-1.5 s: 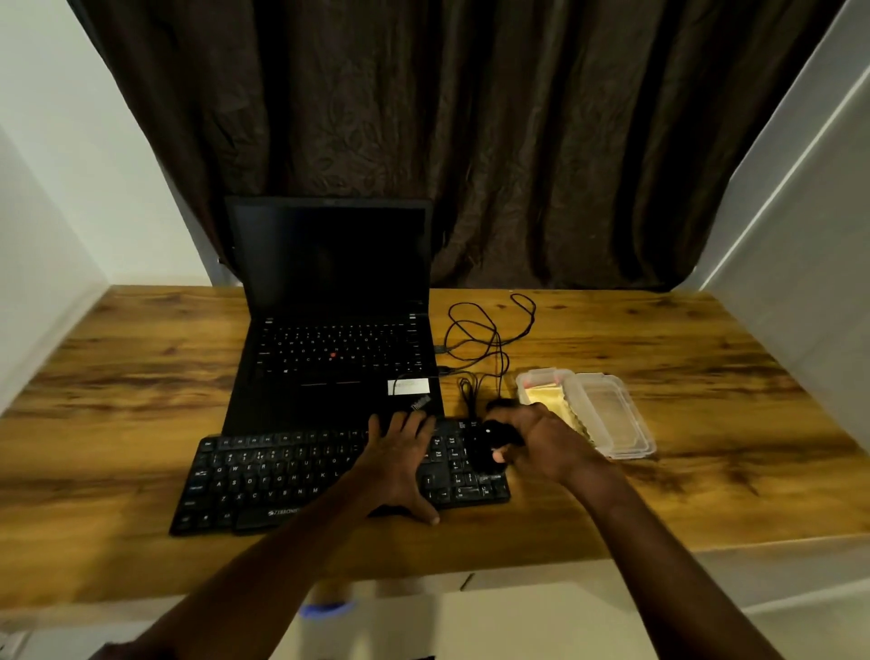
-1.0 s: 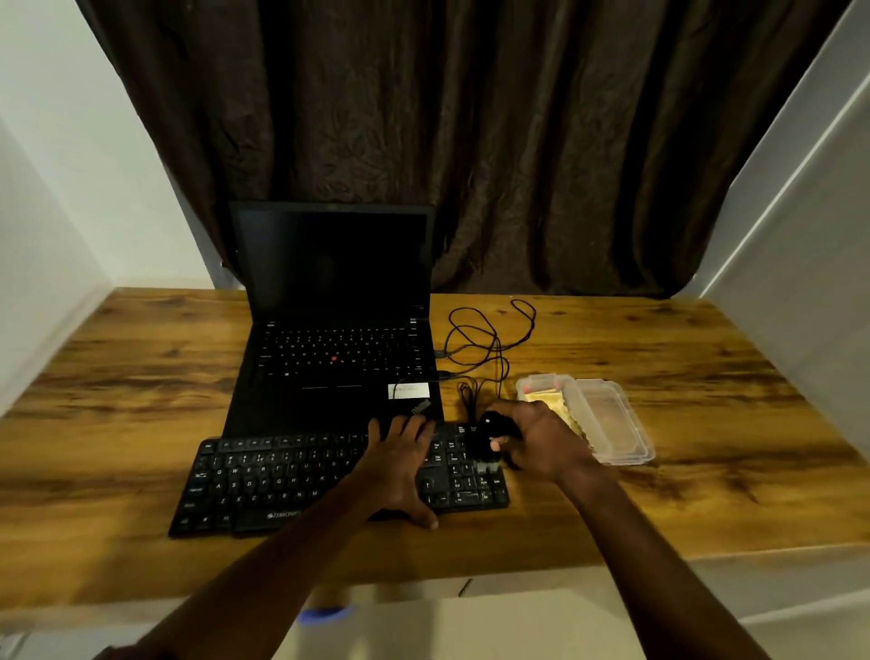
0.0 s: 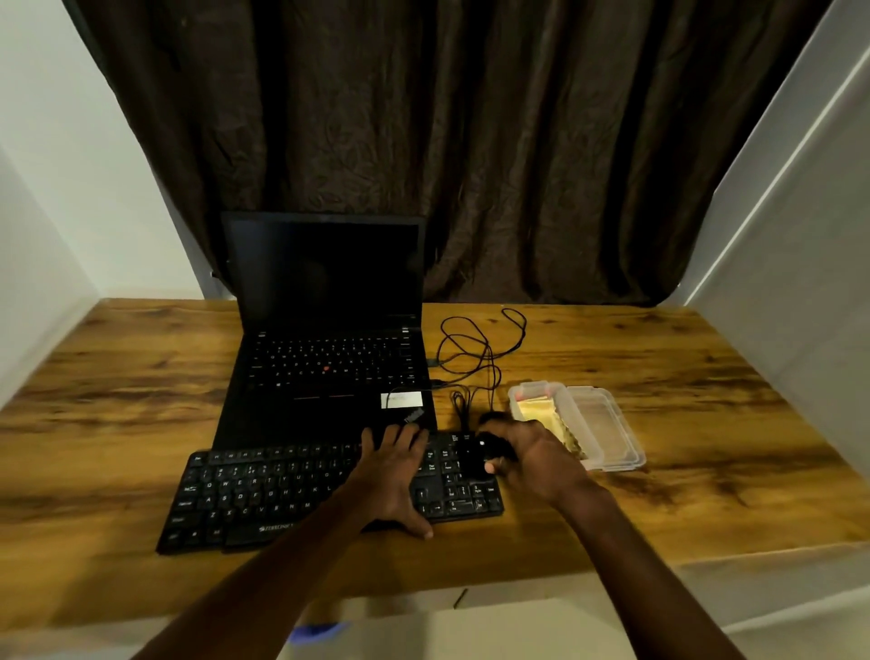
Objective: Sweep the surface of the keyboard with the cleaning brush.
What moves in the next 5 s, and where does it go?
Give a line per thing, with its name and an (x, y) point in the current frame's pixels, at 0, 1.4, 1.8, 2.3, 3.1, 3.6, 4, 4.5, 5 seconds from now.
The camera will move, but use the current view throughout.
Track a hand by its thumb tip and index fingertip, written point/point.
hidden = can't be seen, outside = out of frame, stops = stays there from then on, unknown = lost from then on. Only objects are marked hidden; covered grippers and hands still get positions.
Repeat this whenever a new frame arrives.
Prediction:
black cleaning brush: (484, 452) (465, 455) (460, 468) (466, 464) (504, 460) (499, 463) (483, 467) (480, 468) (449, 476)
right hand: (487, 466)/(474, 430) (467, 465)/(457, 430) (458, 483)/(457, 437) (454, 479)/(466, 447) (487, 477)/(505, 458) (481, 480)/(497, 460) (462, 481)/(478, 456) (459, 478)/(478, 452) (434, 492)/(442, 464)

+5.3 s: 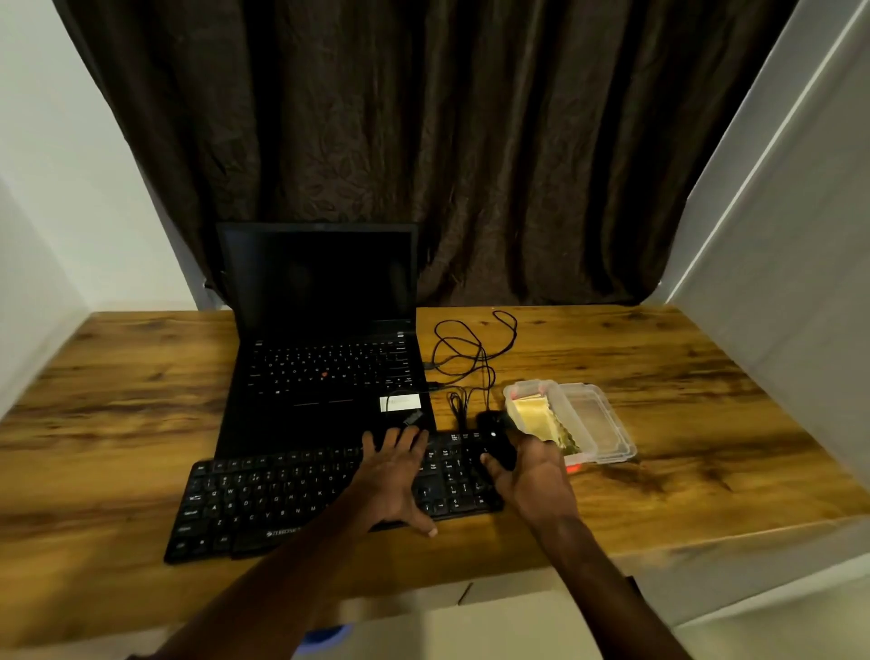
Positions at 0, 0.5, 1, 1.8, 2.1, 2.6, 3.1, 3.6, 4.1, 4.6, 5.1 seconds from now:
black cleaning brush: (495, 448) (487, 443) (477, 454) (477, 469) (490, 459) (470, 458) (476, 452) (469, 463) (463, 450) (464, 434) (429, 430)
left hand: (435, 530)/(422, 426) (436, 531)/(422, 427) (434, 529)/(423, 427) (434, 528)/(423, 426) (435, 530)/(423, 427) (434, 529)/(424, 426) (434, 528)/(423, 426) (434, 529)/(423, 426) (434, 530)/(423, 426) (376, 541)/(353, 426) (337, 555)/(325, 435)
right hand: (481, 459)/(499, 448) (484, 454)/(486, 420) (481, 464)/(480, 425) (464, 486)/(476, 453) (477, 474)/(492, 454) (456, 465)/(470, 447) (457, 459)/(474, 434) (451, 474)/(466, 450) (443, 459)/(463, 430) (452, 436)/(470, 414) (415, 429)/(436, 410)

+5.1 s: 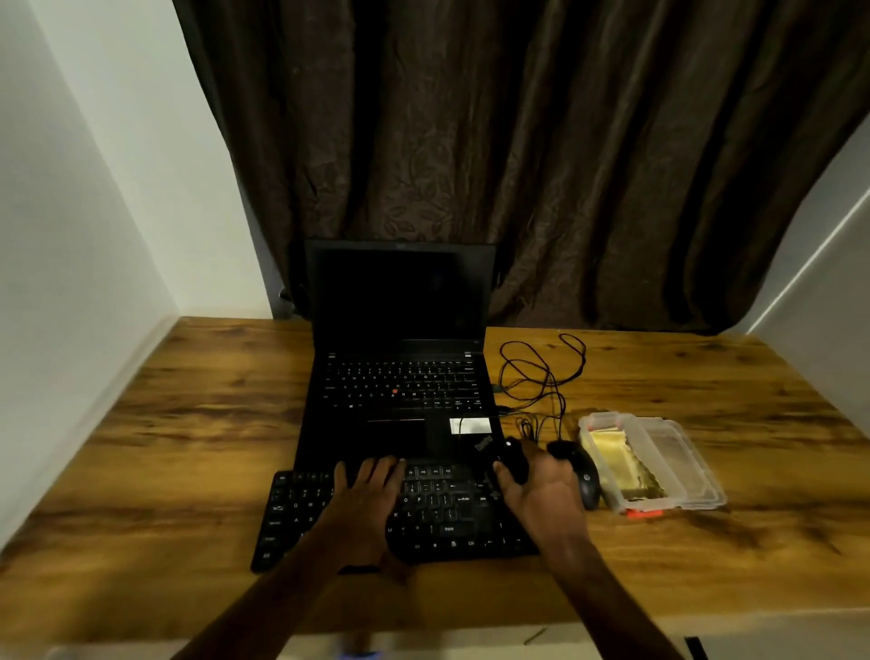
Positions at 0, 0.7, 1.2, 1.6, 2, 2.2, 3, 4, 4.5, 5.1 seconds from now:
black cleaning brush: (510, 460) (426, 453) (413, 453) (403, 451) (304, 492) (361, 491) (514, 482) (399, 514) (416, 495) (293, 495)
left hand: (417, 583)/(400, 455) (327, 570)/(301, 483) (314, 574)/(300, 472) (303, 589)/(285, 459) (267, 583)/(266, 464) (283, 584)/(271, 464) (349, 585)/(322, 473) (322, 584)/(284, 463) (282, 588)/(276, 460) (262, 585)/(276, 461)
right hand: (497, 459)/(516, 440) (411, 454)/(431, 436) (395, 455)/(418, 438) (386, 454)/(407, 438) (287, 497)/(302, 494) (348, 495)/(353, 484) (497, 486)/(515, 466) (377, 521)/(403, 499) (395, 499)/(423, 480) (271, 504)/(290, 490)

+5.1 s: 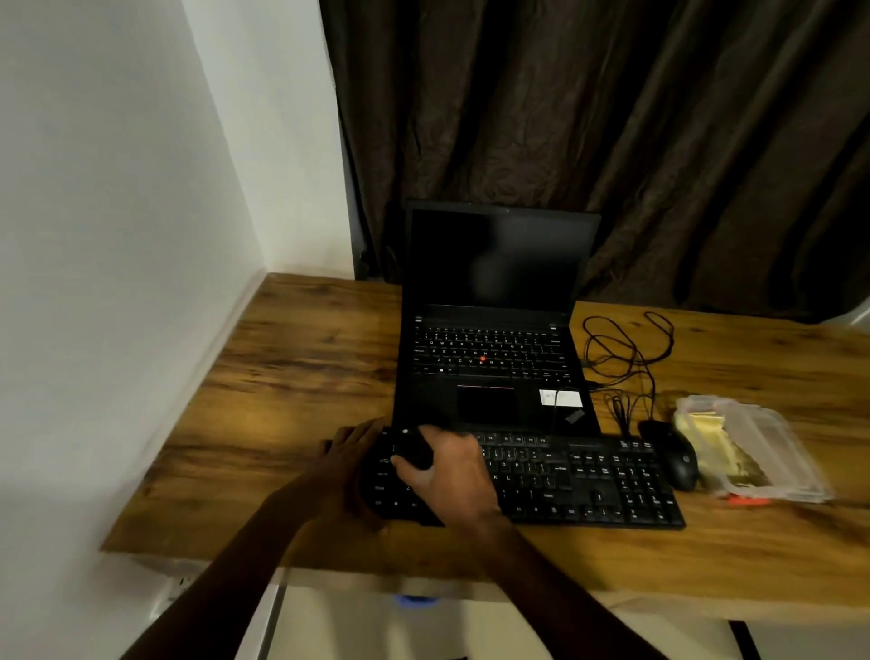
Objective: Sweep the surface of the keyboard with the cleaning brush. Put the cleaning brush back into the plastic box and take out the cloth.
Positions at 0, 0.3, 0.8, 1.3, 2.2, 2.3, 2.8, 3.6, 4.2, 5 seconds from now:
black cleaning brush: (411, 449) (468, 446) (634, 464) (741, 498) (781, 503) (781, 504) (785, 493) (728, 532) (720, 527) (721, 525)
left hand: (388, 528)/(379, 417) (394, 537)/(378, 410) (485, 522)/(463, 410) (515, 531)/(491, 471) (570, 530)/(543, 478) (570, 528)/(543, 476) (570, 528)/(544, 474) (571, 526)/(545, 473) (570, 526)/(545, 472) (566, 532)/(541, 478)
right hand: (393, 456)/(405, 445) (469, 441)/(476, 439) (642, 470)/(629, 461) (749, 503)/(698, 481) (787, 478)/(754, 475) (784, 480)/(756, 475) (788, 476)/(756, 468) (716, 517)/(731, 517) (721, 507)/(716, 508) (708, 430)/(708, 402)

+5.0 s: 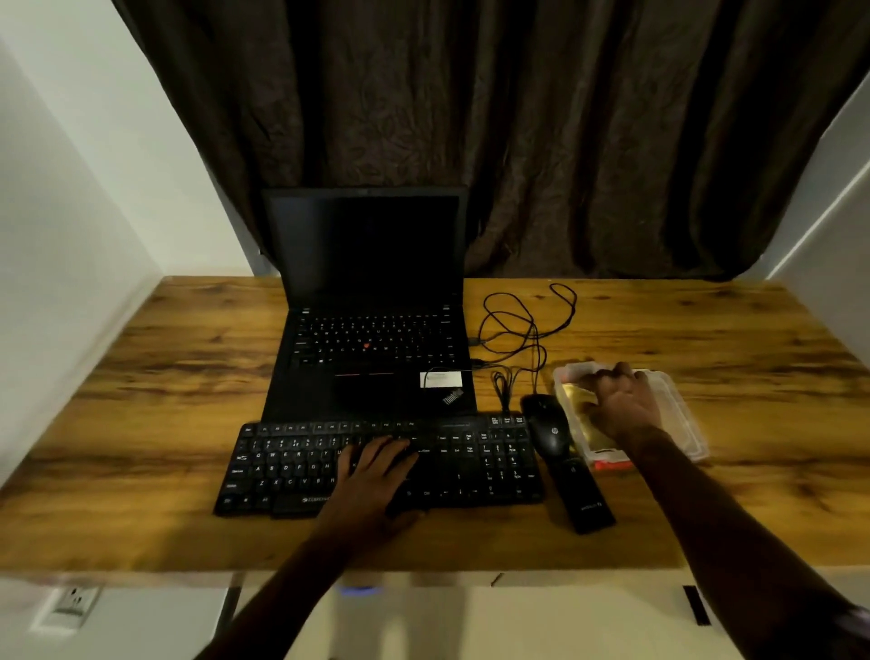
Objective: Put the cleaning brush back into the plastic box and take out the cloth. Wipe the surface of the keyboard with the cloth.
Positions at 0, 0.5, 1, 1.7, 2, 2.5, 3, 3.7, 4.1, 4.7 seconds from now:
yellow cloth: (582, 408) (583, 412) (522, 372) (356, 428) (324, 421) (277, 415) (258, 416) (257, 396) (260, 399) (234, 433)
left hand: (421, 515)/(410, 462) (414, 520)/(411, 450) (448, 450)/(438, 397) (370, 402)/(375, 384) (336, 410)/(343, 402) (300, 391)/(312, 389) (287, 410)/(279, 368) (279, 388)/(287, 389) (253, 446)/(241, 407) (237, 525)/(244, 414)
right hand: (583, 399)/(588, 371) (588, 399)/(600, 386) (558, 330)/(559, 328) (401, 411)/(387, 391) (376, 377)/(352, 390) (314, 408)/(322, 391) (292, 402)/(323, 382) (288, 391)/(304, 374) (294, 412)/(281, 391) (299, 433)/(260, 427)

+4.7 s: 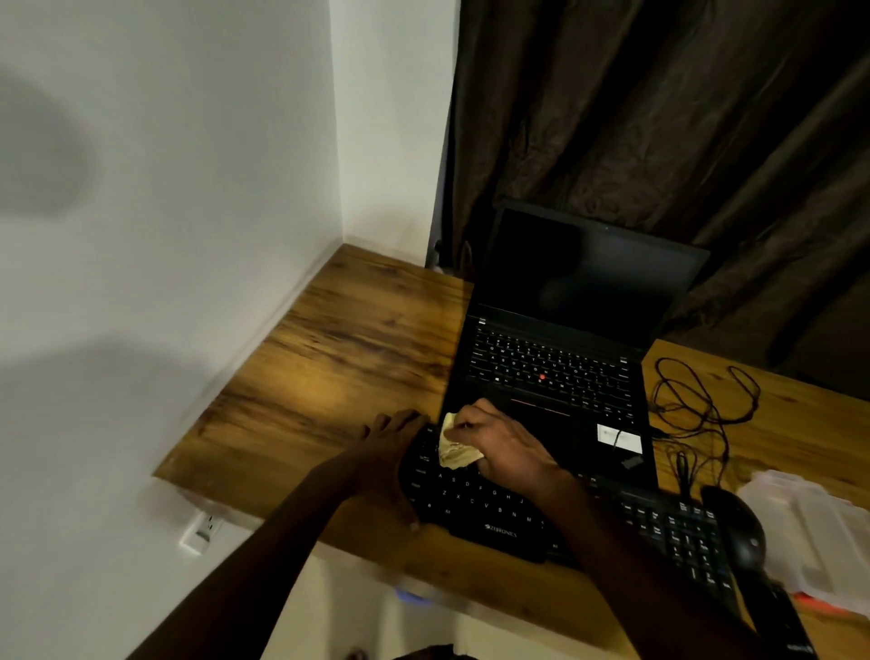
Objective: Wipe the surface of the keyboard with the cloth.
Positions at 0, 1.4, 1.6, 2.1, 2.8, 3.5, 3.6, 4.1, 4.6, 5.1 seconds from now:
yellow cloth: (458, 442) (451, 441) (476, 447) (490, 450) (492, 452) (507, 453) (520, 454) (539, 467) (564, 469) (561, 473)
right hand: (486, 452)/(447, 432) (475, 441)/(443, 426) (506, 457)/(471, 444) (522, 471)/(489, 453) (516, 459)/(496, 424) (531, 463)/(502, 433) (543, 467)/(515, 433) (558, 478)/(535, 443) (585, 478)/(559, 446) (580, 485)/(558, 448)

